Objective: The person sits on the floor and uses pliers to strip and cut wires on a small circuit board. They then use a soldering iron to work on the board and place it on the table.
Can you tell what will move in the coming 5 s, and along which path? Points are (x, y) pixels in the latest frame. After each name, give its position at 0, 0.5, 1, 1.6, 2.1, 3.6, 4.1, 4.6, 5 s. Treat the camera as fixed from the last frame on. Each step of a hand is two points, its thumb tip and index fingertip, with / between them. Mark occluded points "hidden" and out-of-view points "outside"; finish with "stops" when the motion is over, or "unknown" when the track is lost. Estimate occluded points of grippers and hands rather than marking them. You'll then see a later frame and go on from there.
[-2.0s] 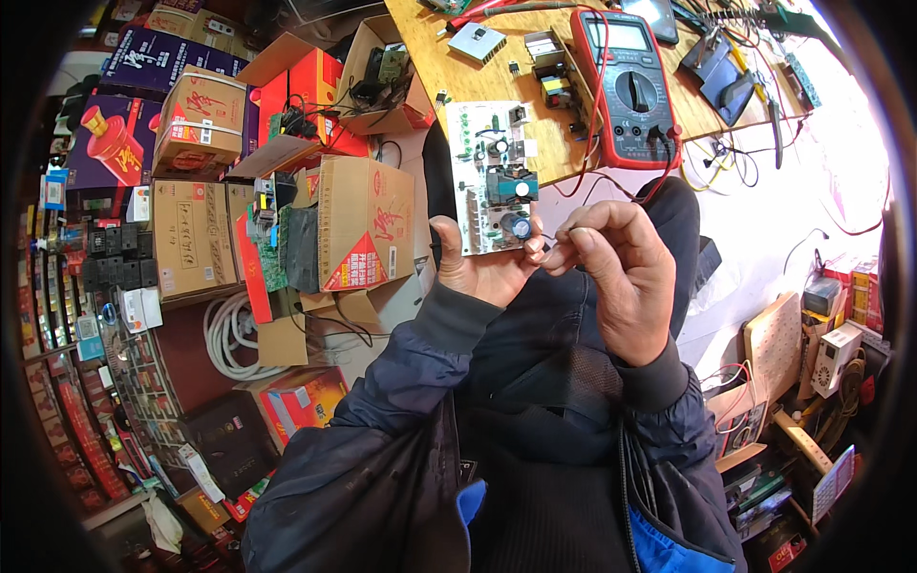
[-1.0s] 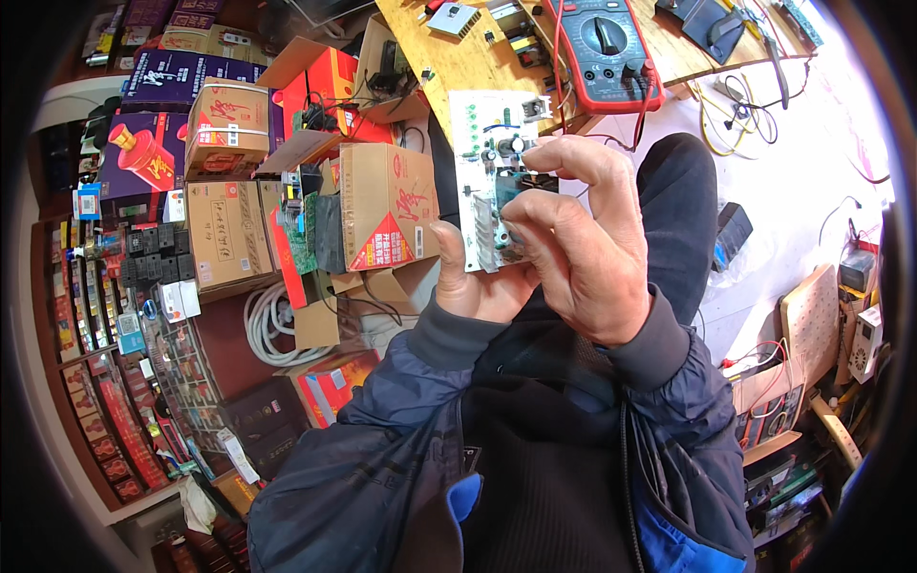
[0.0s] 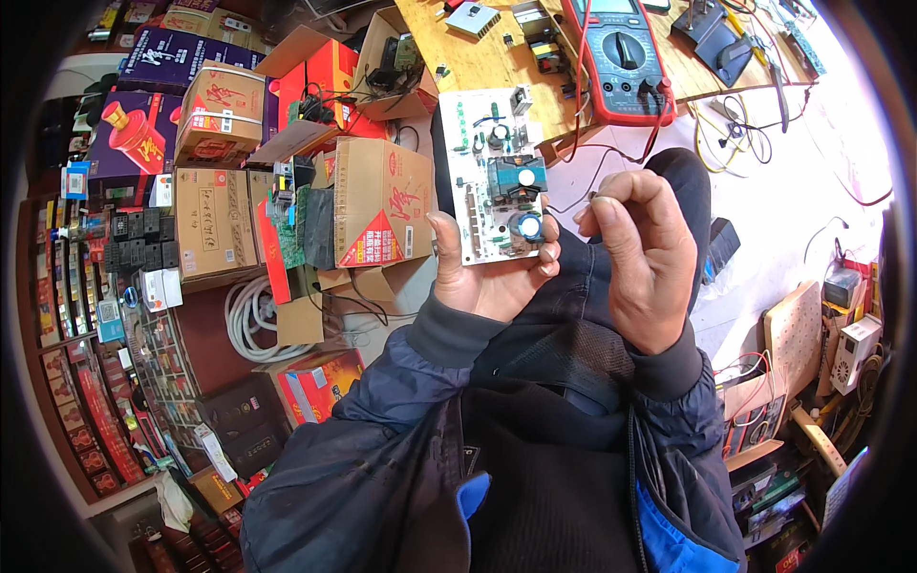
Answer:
circuit board with heatsinks: (491, 175) (488, 173) (470, 148) (470, 122) (468, 116) (456, 82) (451, 93) (464, 111) (496, 123)
wire stripper pliers: (769, 67) (769, 67) (769, 67) (769, 67) (769, 67) (829, 156) (772, 149) (623, 212) (616, 226)
small black component with wire leads: (592, 196) (568, 219) (586, 201) (555, 179) (545, 182) hidden hidden hidden hidden
left hand: (405, 214)/(540, 196) (403, 227)/(535, 196) (400, 234)/(523, 174) (393, 197)/(514, 145) (393, 188)/(508, 138) (391, 138)/(491, 102) (367, 143)/(496, 117) (375, 151)/(489, 132) (394, 147)/(505, 144)
right hand: (600, 208)/(602, 199) (610, 213)/(603, 205) (601, 210)/(598, 211) (569, 194)/(566, 186) (556, 194)/(559, 180) (818, 234)/(798, 209) (757, 276)/(747, 230) (664, 275)/(656, 201) (661, 265)/(646, 199)

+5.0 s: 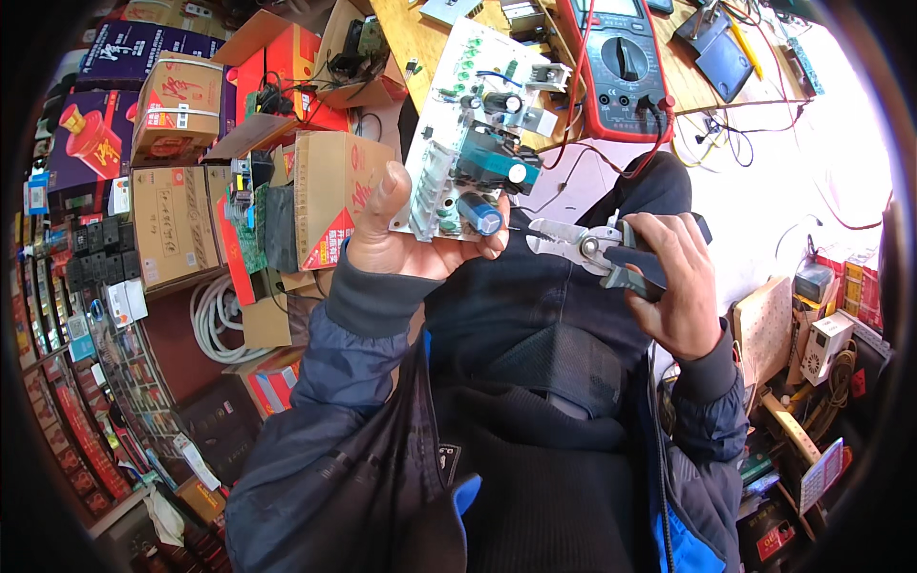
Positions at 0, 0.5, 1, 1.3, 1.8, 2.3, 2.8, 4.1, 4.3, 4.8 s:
circuit board with heatsinks: (476, 136) (483, 139) (486, 138) (487, 138) (486, 138) (469, 131) (432, 149) (427, 209) (429, 210) (391, 203)
wire stripper pliers: (602, 251) (597, 254) (596, 253) (597, 253) (598, 253) (617, 250) (618, 268) (574, 293) (570, 291) (551, 286)
left hand: (360, 167)/(485, 157) (370, 164)/(488, 157) (373, 167)/(492, 160) (374, 166)/(493, 160) (374, 165)/(496, 163) (379, 183)/(480, 154) (425, 257)/(475, 157) (471, 288)/(477, 163) (472, 294)/(483, 164) (438, 288)/(443, 162)
right hand: (642, 283)/(634, 222) (639, 280)/(629, 223) (638, 282)/(629, 223) (638, 280)/(629, 224) (642, 274)/(632, 226) (661, 286)/(655, 229) (683, 311)/(680, 244) (621, 354)/(593, 318) (619, 353)/(589, 314) (608, 350)/(574, 314)

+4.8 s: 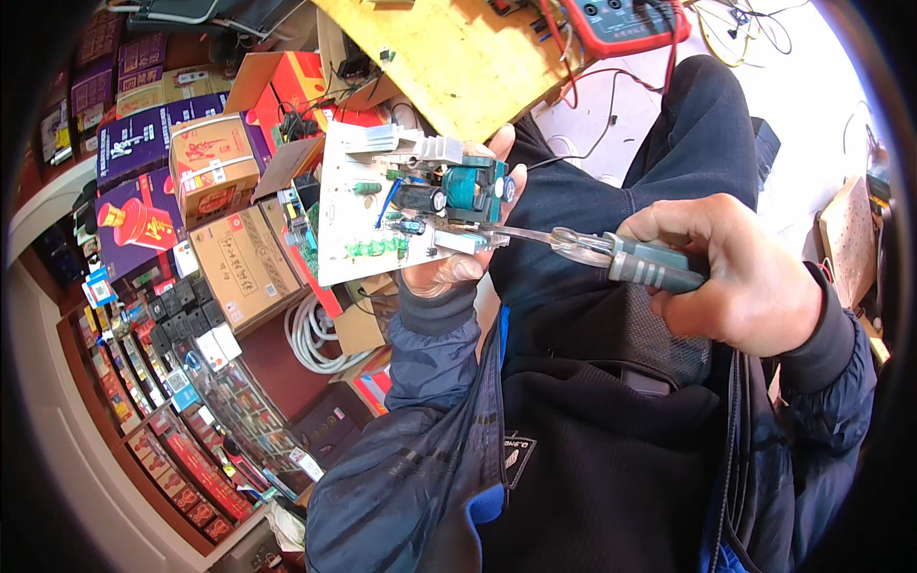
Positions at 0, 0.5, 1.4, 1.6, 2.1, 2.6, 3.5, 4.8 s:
circuit board with heatsinks: (405, 201) (379, 256) (394, 261) (389, 262) (386, 263) (386, 265) (416, 246) (396, 254)
wire stripper pliers: (595, 251) (433, 289) (417, 277) (419, 277) (421, 275) (420, 277) (444, 291) (442, 298)
left hand: (480, 275)/(448, 141) (422, 307)/(399, 209) (408, 273)/(408, 226) (428, 297)/(406, 228) (428, 304)/(400, 223) (431, 306)/(403, 226) (438, 313)/(412, 210) (434, 309)/(422, 206)
right hand: (680, 312)/(636, 273) (572, 307)/(541, 287) (546, 301)/(525, 285) (548, 301)/(527, 285) (549, 301)/(527, 285) (551, 305)/(529, 288) (573, 310)/(542, 289) (588, 323)/(538, 287)

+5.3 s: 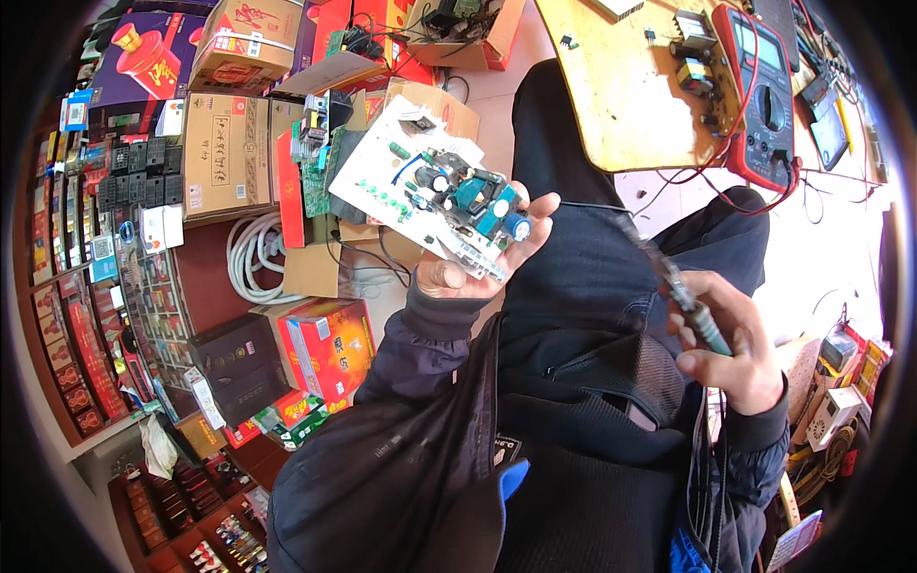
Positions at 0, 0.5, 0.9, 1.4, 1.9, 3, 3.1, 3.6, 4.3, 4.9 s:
circuit board with heatsinks: (430, 186) (470, 165) (530, 153) (556, 150) (593, 144) (621, 157) (622, 164) (617, 234) (701, 206) (706, 216)
wire stripper pliers: (678, 289) (835, 216) (843, 204) (858, 171) (860, 161) (862, 153) stops
left hand: (455, 286)/(498, 178) (460, 272)/(533, 172) (498, 252)/(589, 169) (525, 242)/(601, 164) (549, 232)/(638, 170) (631, 272)/(663, 150) (640, 276)/(662, 150) (669, 394)/(686, 149) (610, 294)/(625, 251) (639, 257)/(704, 207)
right hand: (689, 367)/(673, 290) (801, 259)/(840, 235) (828, 202)/(848, 219) (843, 163)/(848, 190) (845, 161)/(866, 180) (625, 289)/(724, 178) (639, 288)/(728, 183) (667, 331)/(766, 259) (720, 298)/(797, 215) (724, 298)/(779, 159)

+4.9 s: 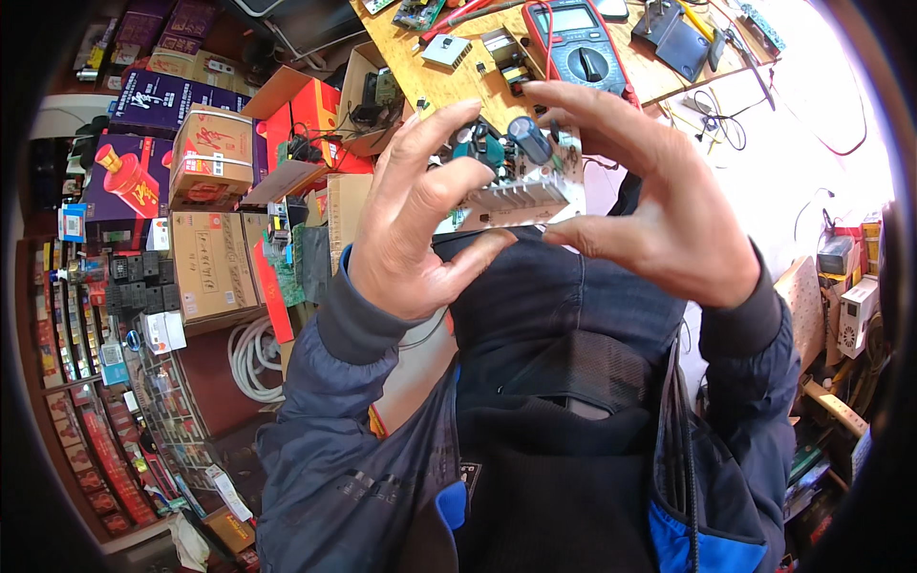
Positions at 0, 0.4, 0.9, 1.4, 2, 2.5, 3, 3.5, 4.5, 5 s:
circuit board with heatsinks: (509, 175) (452, 98) (397, 136) (441, 155) (451, 179) (455, 185) (459, 187) (458, 187) (462, 193) (464, 197)
left hand: (495, 238)/(488, 168) (461, 174)/(413, 94) (383, 133)/(358, 110) (469, 180)/(408, 141) (428, 184)/(416, 161) (418, 181)/(418, 170) (430, 184)/(414, 172) (440, 188)/(416, 177) (447, 195)/(437, 165) (449, 198)/(440, 170)
right hand: (571, 231)/(541, 94) (522, 96)/(516, 11) (495, 140)/(494, 108) (468, 169)/(467, 149) (477, 180)/(470, 160) (483, 183)/(471, 161) (485, 182)/(471, 161) (489, 186)/(473, 163) (494, 191)/(477, 168) (494, 193)/(476, 170)

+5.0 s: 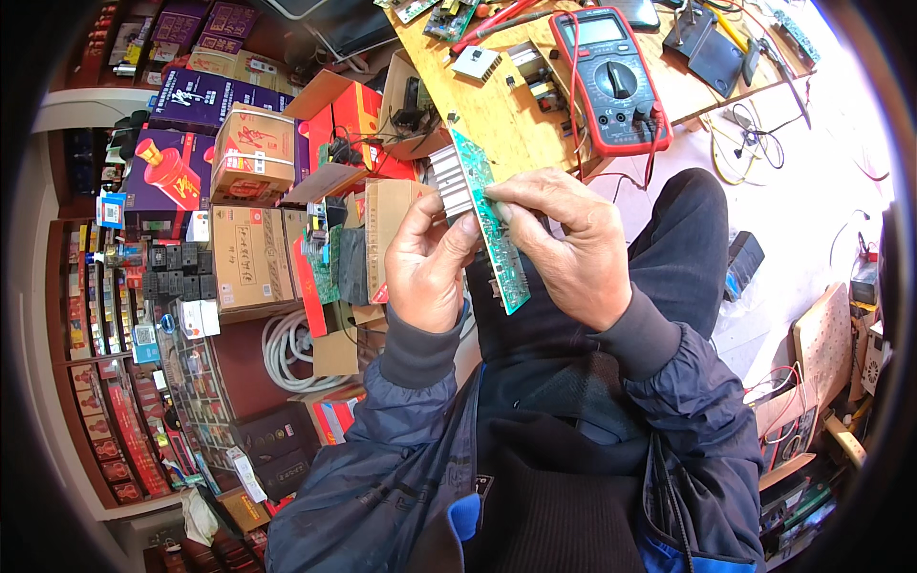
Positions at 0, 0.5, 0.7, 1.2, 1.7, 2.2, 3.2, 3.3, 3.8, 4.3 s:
left hand: (471, 217)/(464, 188) (469, 218)/(463, 189) (462, 216)/(459, 188) (434, 202)/(449, 184) (439, 202)/(454, 184) (468, 202)/(472, 171) (466, 211)/(471, 174) stops
right hand: (515, 214)/(497, 191) (516, 216)/(498, 192) (515, 215)/(498, 192) (508, 202)/(490, 181) (515, 200)/(494, 176) (524, 193)/(505, 171) (520, 200)/(498, 175) stops

